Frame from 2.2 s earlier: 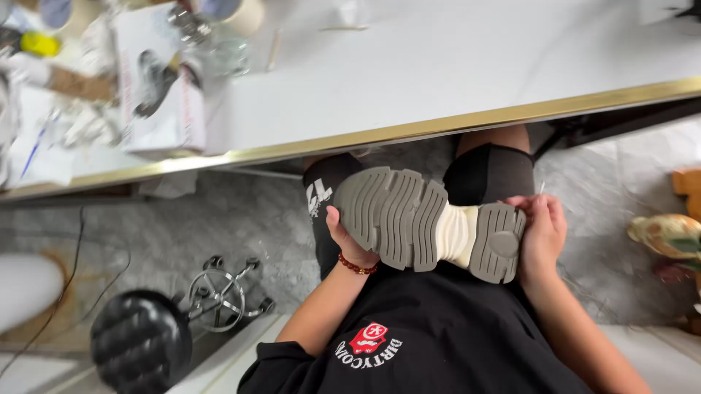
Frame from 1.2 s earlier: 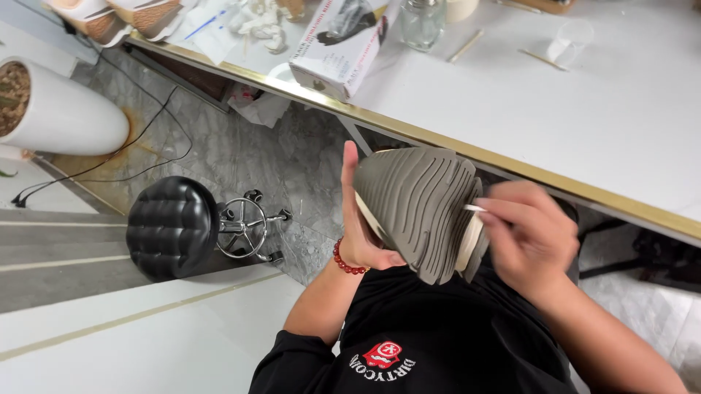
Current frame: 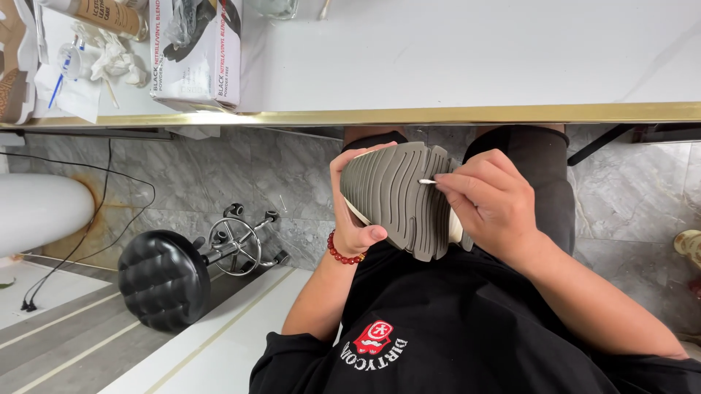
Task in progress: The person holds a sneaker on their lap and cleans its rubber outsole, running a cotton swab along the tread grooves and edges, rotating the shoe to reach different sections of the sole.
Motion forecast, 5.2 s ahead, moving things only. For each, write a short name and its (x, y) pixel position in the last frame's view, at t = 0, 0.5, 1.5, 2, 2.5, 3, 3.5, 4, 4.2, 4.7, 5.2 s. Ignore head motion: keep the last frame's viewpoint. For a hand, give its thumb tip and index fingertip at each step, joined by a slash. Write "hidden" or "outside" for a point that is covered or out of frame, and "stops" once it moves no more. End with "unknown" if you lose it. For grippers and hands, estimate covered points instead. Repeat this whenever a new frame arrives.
sneaker with gray ridged sole: (402, 199) (406, 200) (387, 211) (348, 193) (329, 168) (337, 168) (310, 188) (314, 218) (333, 218) (383, 209) (386, 211)
cotton swab: (435, 182) (425, 215) (521, 127) outside outside outside outside (414, 181) (385, 218) (434, 195) (426, 209)
left hand: (386, 232)/(363, 151) (386, 235)/(363, 151) (346, 219)/(340, 161) (284, 205)/(288, 160) (251, 177)/(256, 134) (266, 177)/(266, 132) (238, 202)/(237, 132) (247, 230)/(252, 157) (264, 223)/(281, 150) (324, 202)/(341, 138) (329, 205)/(349, 136)
right hand: (442, 182)/(441, 178) (438, 219)/(429, 208) (533, 122)/(529, 132) outside outside outside outside (422, 168)/(418, 171) (396, 210)/(399, 207) (443, 190)/(448, 183) (439, 195)/(443, 194)

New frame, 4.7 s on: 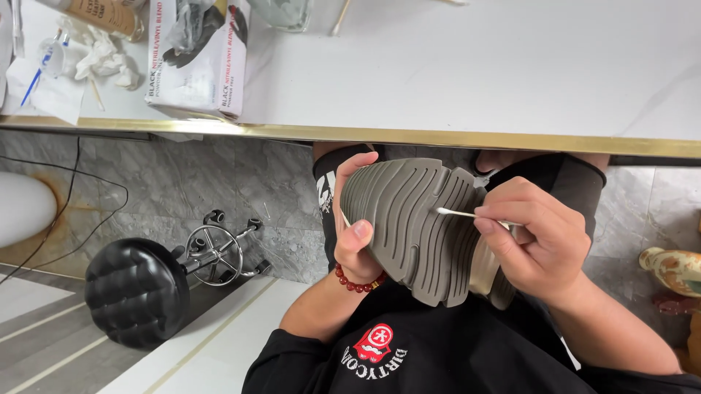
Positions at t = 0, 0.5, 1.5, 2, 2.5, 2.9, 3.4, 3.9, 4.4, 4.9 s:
sneaker with gray ridged sole: (422, 230) (424, 231) (432, 235) (430, 230) (433, 230) (434, 227) (435, 223) (437, 213) (436, 215) (439, 219)
cotton swab: (471, 216) (463, 229) (492, 204) (441, 257) (450, 252) (467, 226) (440, 270) (434, 274) (432, 274) (443, 276)
left hand: (365, 223)/(374, 156) (371, 226)/(382, 154) (370, 228)/(386, 157) (370, 222)/(383, 155) (374, 221)/(386, 156) (371, 213)/(389, 149) (369, 205)/(390, 144) (367, 195)/(395, 142) stops
right hand: (480, 210)/(488, 204) (475, 216)/(482, 215) (490, 209)/(493, 208) (457, 254)/(456, 250) (474, 237)/(474, 236) (478, 240)/(477, 240) (461, 269)/(456, 261) (458, 273)/(451, 264) (455, 272)/(449, 266) (474, 263)/(468, 258)

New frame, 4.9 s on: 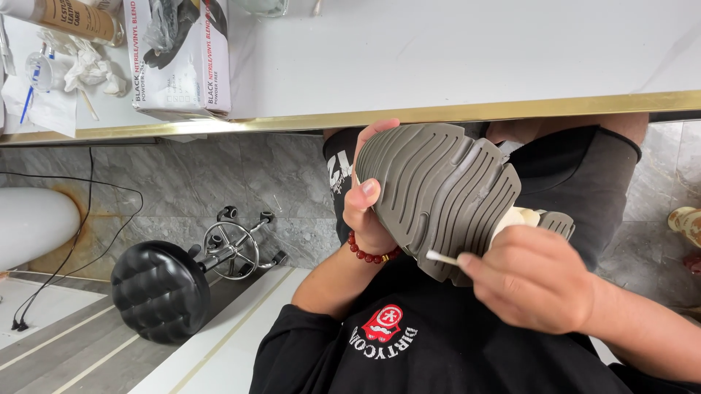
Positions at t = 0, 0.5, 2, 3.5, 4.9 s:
sneaker with gray ridged sole: (444, 201) (437, 200) (437, 196) (460, 203) (458, 215)
cotton swab: (450, 260) (458, 245) (454, 246) (470, 244) (507, 200)
left hand: (370, 185)/(396, 121) (376, 189)/(395, 124) (375, 189)/(390, 124) (400, 203)/(408, 135) (419, 242)/(410, 156)
right hand: (483, 245)/(475, 240) (490, 250)/(480, 235) (479, 258)/(467, 245) (483, 248)/(483, 237) (518, 206)/(521, 200)

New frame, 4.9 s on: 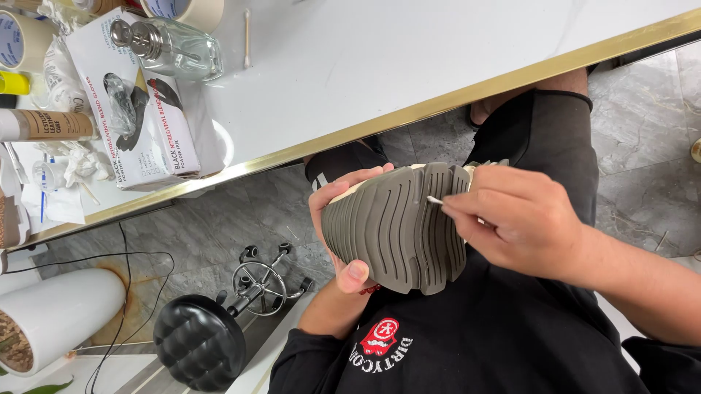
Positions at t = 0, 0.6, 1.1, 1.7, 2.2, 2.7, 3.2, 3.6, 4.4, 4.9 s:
sneaker with gray ridged sole: (400, 228) (396, 231) (390, 238) (391, 253) (397, 251) (401, 203) (398, 120) (347, 90) (320, 121) (316, 127)
cotton swab: (439, 202) (437, 189) (434, 203) (438, 217) (475, 199) (479, 146) (445, 43) (413, 52) (413, 3) (377, 139)
left hand: (365, 265)/(343, 182) (361, 269)/(339, 187) (348, 294)/(326, 199) (344, 316)/(327, 216) (337, 308)/(325, 208) (314, 215)/(326, 140) (274, 85)/(332, 25) (221, 104)/outside (244, 167)/(225, 10) (240, 182)/(209, 20)
right hand: (453, 205)/(451, 199) (448, 191)/(449, 187) (447, 208)/(442, 204) (449, 212)/(455, 203) (490, 197)/(480, 206) (488, 146)/(482, 146) (462, 37)/(456, 26) (453, 45)/(436, 29) outside (409, 134)/(384, 125)

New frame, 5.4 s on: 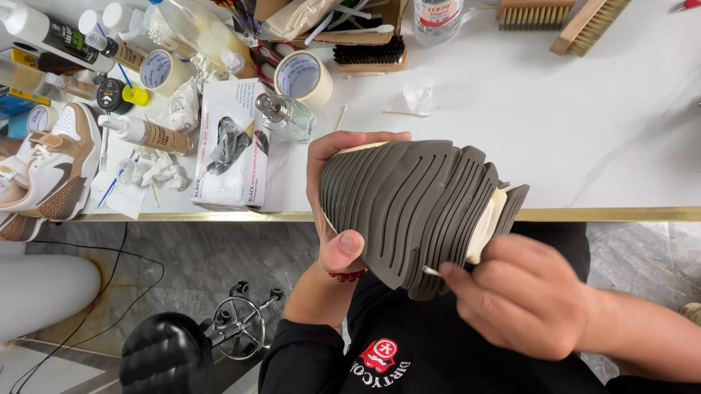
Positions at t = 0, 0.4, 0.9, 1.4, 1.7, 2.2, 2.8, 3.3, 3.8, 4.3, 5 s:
sneaker with gray ridged sole: (414, 214) (412, 206) (410, 198) (412, 197) (406, 192) (397, 183) (396, 187) (394, 191) (400, 195) (393, 200) (398, 204)
cotton swab: (435, 273) (423, 285) (430, 283) (441, 263) (433, 233) (416, 230) (416, 238) (409, 254) (412, 229) (424, 195) (425, 202)
left hand: (360, 236)/(357, 135) (352, 225)/(349, 130) (346, 214)/(343, 131) (342, 202)/(331, 119) (328, 198)/(316, 131) (337, 211)/(276, 134) (342, 211)/(280, 135) (338, 211)/(277, 137) (347, 218)/(282, 135) (344, 221)/(284, 144) (351, 229)/(288, 148)
right hand: (459, 266)/(457, 269) (447, 285)/(438, 280) (455, 278)/(442, 271) (459, 261)/(452, 252) (445, 237)/(449, 231) (429, 225)/(435, 216) (432, 238)/(430, 230) (433, 239)/(426, 234) (435, 228)/(426, 214) (447, 190)/(439, 178) (445, 200)/(440, 193)

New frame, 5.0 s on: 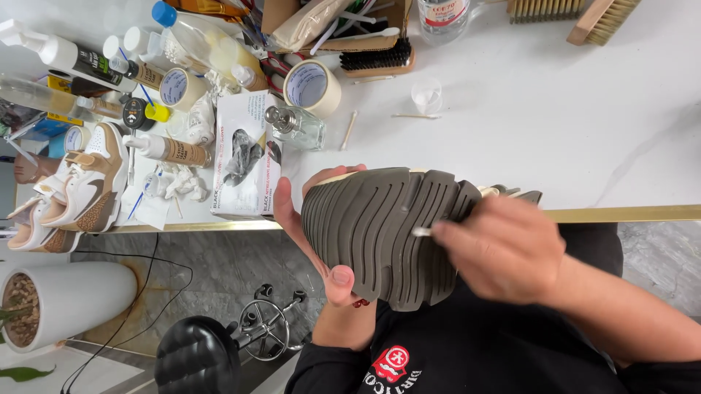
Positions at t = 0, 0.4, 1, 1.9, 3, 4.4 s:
sneaker with gray ridged sole: (396, 235) (394, 233) (392, 236) (430, 237) (423, 225) (413, 292)
cotton swab: (425, 232) (445, 177) (449, 207) (530, 201) (558, 205) (501, 144)
left hand: (346, 267)/(280, 178) (343, 263)/(282, 175) (329, 267)/(277, 176) (412, 317)/(334, 238) (464, 270)/(336, 192) (398, 367)/(326, 257)
right hand: (448, 227)/(440, 224) (462, 182)/(459, 177) (457, 217)/(457, 211) (546, 206)/(539, 202) (573, 210)/(548, 228) (527, 130)/(530, 133)

